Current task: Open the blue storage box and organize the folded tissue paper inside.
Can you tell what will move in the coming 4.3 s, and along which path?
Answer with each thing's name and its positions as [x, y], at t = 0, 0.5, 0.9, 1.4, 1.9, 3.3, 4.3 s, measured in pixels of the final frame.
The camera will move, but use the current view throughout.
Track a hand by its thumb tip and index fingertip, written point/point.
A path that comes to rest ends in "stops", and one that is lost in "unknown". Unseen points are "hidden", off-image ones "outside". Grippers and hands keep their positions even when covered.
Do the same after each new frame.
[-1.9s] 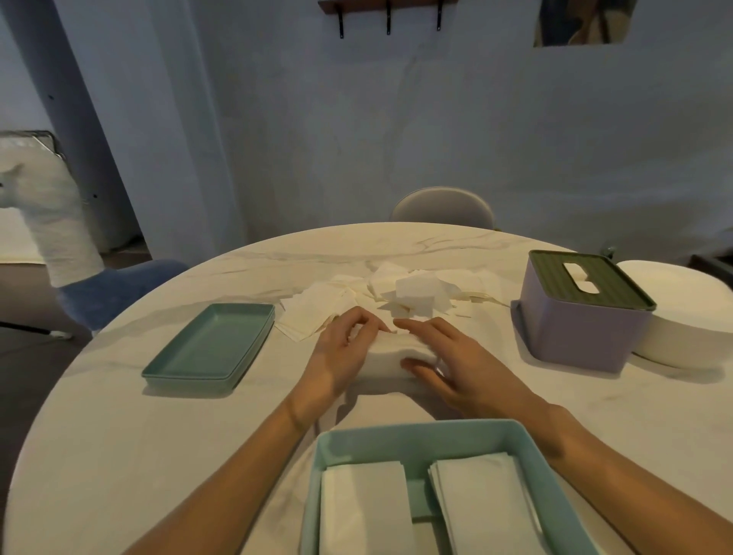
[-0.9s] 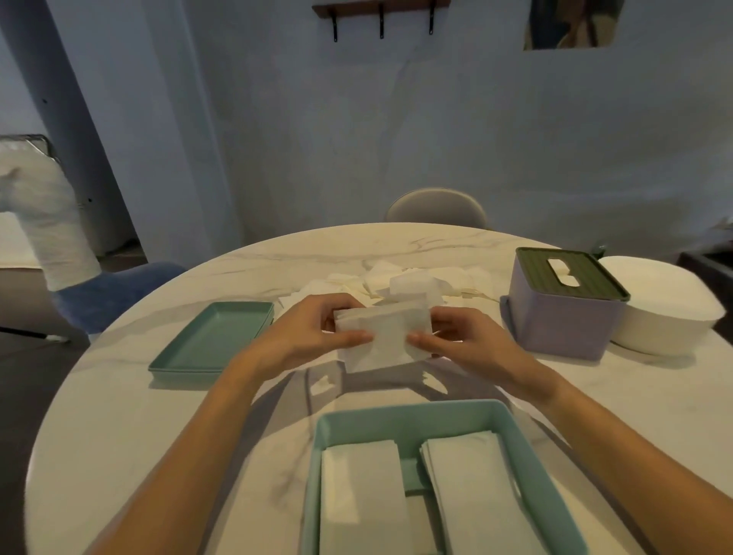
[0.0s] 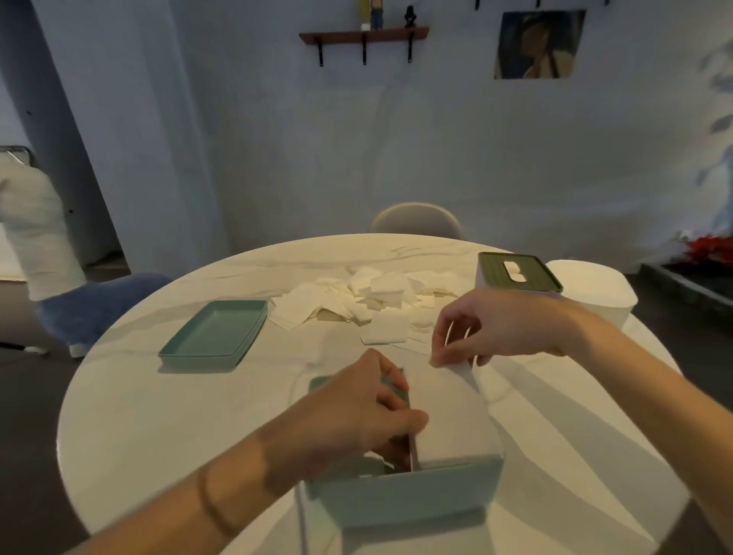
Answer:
stack of folded white tissues: [449, 414] [448, 434] stops
stack of folded white tissues: [392, 335] [392, 335] [397, 329] [378, 319] [363, 318] [390, 327] [380, 325]
left hand: [431, 416]/[410, 385] [426, 429]/[413, 400] [382, 323]/[374, 323] [376, 323]/[381, 301] [356, 295]/[356, 303] [374, 289]/[406, 302] [347, 289]/[387, 303]
right hand: [428, 356]/[433, 352] [422, 397]/[442, 368] [411, 336]/[410, 322] [388, 313]/[386, 312] [404, 352]/[402, 320] [397, 287]/[393, 277] [402, 299]/[410, 290]

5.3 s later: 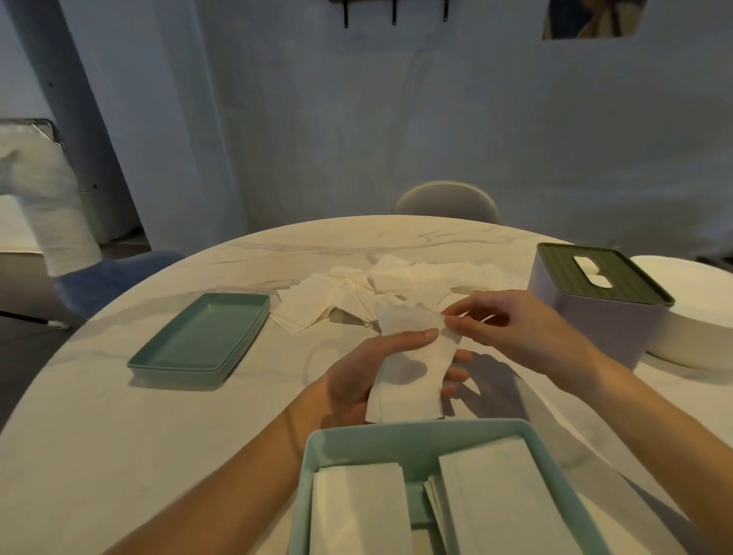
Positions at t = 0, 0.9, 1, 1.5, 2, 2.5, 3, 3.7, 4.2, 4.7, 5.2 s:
stack of folded white tissues: [412, 366] [421, 353] [408, 360] [417, 355] [418, 354] [406, 369] [402, 331] [394, 341] [390, 349] [396, 344] [401, 317]
left hand: [446, 336]/[470, 354] [409, 308]/[456, 337] [421, 294]/[443, 319] [400, 283]/[464, 321] [433, 333]/[444, 339] [419, 287]/[452, 315] [406, 330]/[390, 315] [361, 287]/[369, 296] [383, 289]/[382, 303] [383, 349]/[378, 326] [399, 345]/[390, 307]
right hand: [447, 318]/[440, 315] [460, 277]/[449, 275] [431, 307]/[428, 304] [456, 286]/[448, 291] [442, 298]/[422, 303] [415, 339]/[410, 296] [428, 336]/[427, 314] [407, 322]/[410, 279] [402, 343]/[395, 303] [419, 351]/[409, 315] [431, 296]/[419, 294]

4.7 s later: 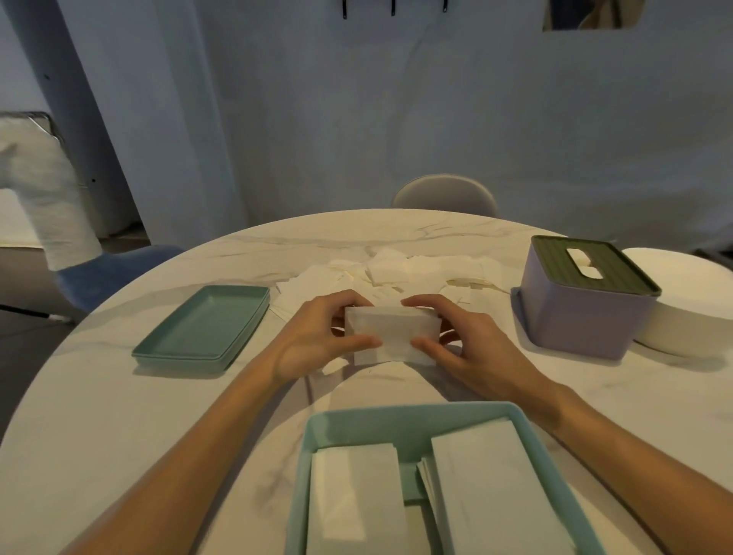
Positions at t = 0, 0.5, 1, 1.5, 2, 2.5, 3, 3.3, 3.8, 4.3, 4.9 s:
stack of folded white tissues: [393, 334] [397, 308] [383, 349] [371, 491] [366, 494] [360, 476] stops
bunch of folded white tissues: hidden hidden hidden [386, 339] [386, 339] [387, 310] [385, 285] [412, 284] [389, 306] [398, 327] [393, 319]
left hand: [380, 339]/[375, 316] [395, 333]/[386, 297] [381, 392]/[358, 314] [343, 494]/[313, 396] [337, 439]/[310, 400] [346, 288]/[342, 290] [343, 283]/[341, 293] [388, 276]/[379, 278] [360, 273]/[356, 274] [370, 297]/[383, 294] [359, 294]/[389, 295]
right hand: [414, 340]/[405, 305] [426, 286]/[415, 284] [388, 345]/[382, 320] [364, 500]/[369, 484] [386, 499]/[406, 463] [365, 340]/[378, 291] [399, 294]/[395, 289] [434, 276]/[427, 288] [422, 314]/[420, 301] [407, 304]/[402, 284] [425, 287]/[417, 285]

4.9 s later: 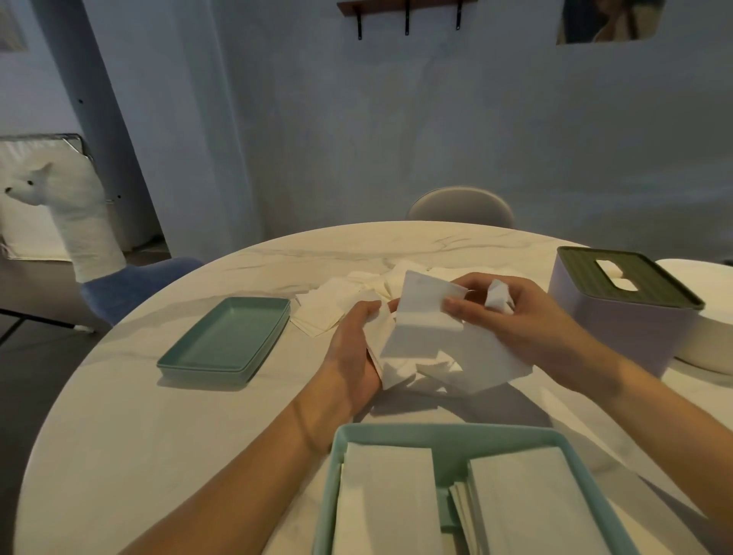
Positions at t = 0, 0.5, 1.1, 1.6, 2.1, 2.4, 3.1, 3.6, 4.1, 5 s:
bunch of folded white tissues: [418, 332] [418, 356] [404, 364] [417, 372] [397, 355] [394, 362] [429, 369] [432, 352] [350, 341] [370, 347]
left hand: [381, 306]/[411, 307] [389, 287]/[431, 314] [379, 288]/[423, 314] [431, 309]/[451, 322] [428, 332]/[422, 313] [398, 321]/[420, 318] [459, 331]/[474, 353] [420, 313]/[450, 324] [335, 281]/[365, 303] [369, 299]/[395, 316]
right hand: [453, 299]/[443, 297] [432, 313]/[433, 306] [451, 303]/[445, 301] [431, 317]/[440, 318] [460, 321]/[450, 316] [477, 316]/[462, 315] [460, 283]/[450, 289] [437, 301]/[435, 311] [433, 374]/[426, 345] [441, 329]/[440, 331]

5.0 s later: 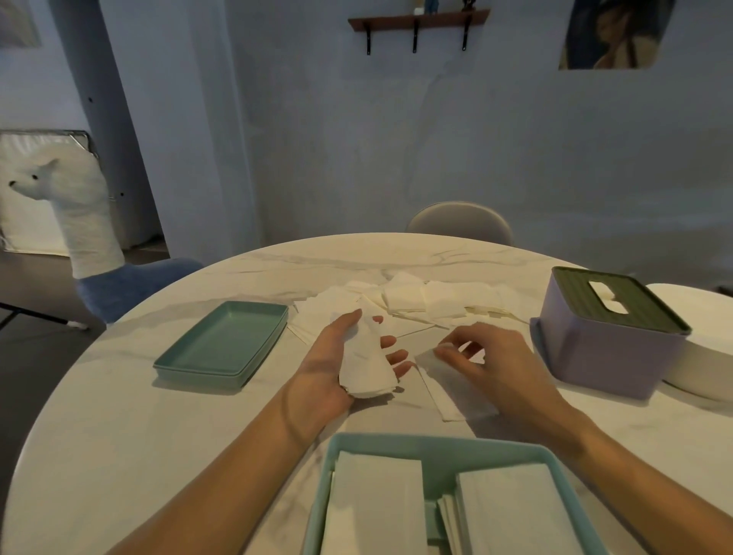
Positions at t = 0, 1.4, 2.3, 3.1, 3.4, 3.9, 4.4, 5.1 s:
bunch of folded white tissues: [365, 357] [363, 340] [381, 345] [389, 350] [388, 355] [379, 345] [364, 333] [396, 361]
loose white tissues: [408, 293] [393, 294] [402, 303] [405, 301] [417, 286] [412, 308] [428, 290] [385, 313]
left hand: [367, 310]/[392, 327] [370, 310]/[377, 308] [370, 283]/[408, 301] [411, 355]/[418, 336] [408, 364]/[427, 339] [324, 280]/[395, 297] [377, 324]/[386, 313] [377, 304]/[423, 312]
right hand: [436, 342]/[435, 344] [412, 303]/[400, 295] [398, 280]/[396, 284] [400, 285]/[404, 285] [420, 253]/[418, 254] [389, 294]/[393, 287] [426, 269]/[433, 270] [370, 290]/[372, 277]

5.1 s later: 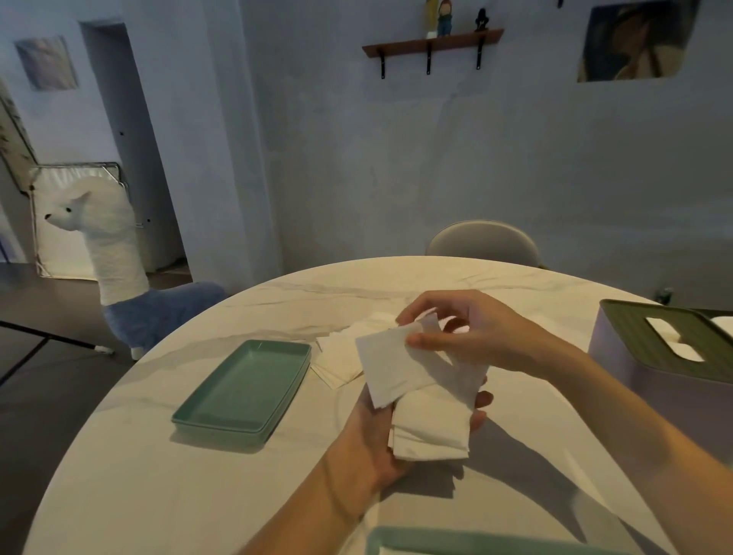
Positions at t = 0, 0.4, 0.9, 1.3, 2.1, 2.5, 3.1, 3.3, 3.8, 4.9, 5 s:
bunch of folded white tissues: [433, 418] [428, 416] [425, 414] [434, 424] [414, 389] [423, 397] [415, 401] [416, 404] [426, 402] stops
loose white tissues: [418, 360] [416, 359] [442, 356] [442, 365] [415, 368] [426, 370] [438, 292] [437, 360] [435, 390] stops
left hand: [409, 351]/[460, 359] [421, 353]/[462, 368] [387, 329]/[457, 357] [463, 381]/[479, 395] [401, 320]/[443, 345] [446, 373]/[469, 381] [440, 373]/[454, 368] [429, 382]/[434, 368] [439, 361]/[451, 362] [412, 330]/[452, 352] [419, 337]/[437, 350]
right hand: [402, 337]/[403, 321] [408, 327]/[404, 300] [435, 311]/[411, 290] [411, 334]/[416, 333] [406, 340]/[414, 339] [421, 326]/[427, 327] [456, 244]/[445, 247] [428, 293]/[414, 300] [414, 321]/[415, 320] [413, 339]/[408, 331] [411, 344]/[410, 328]

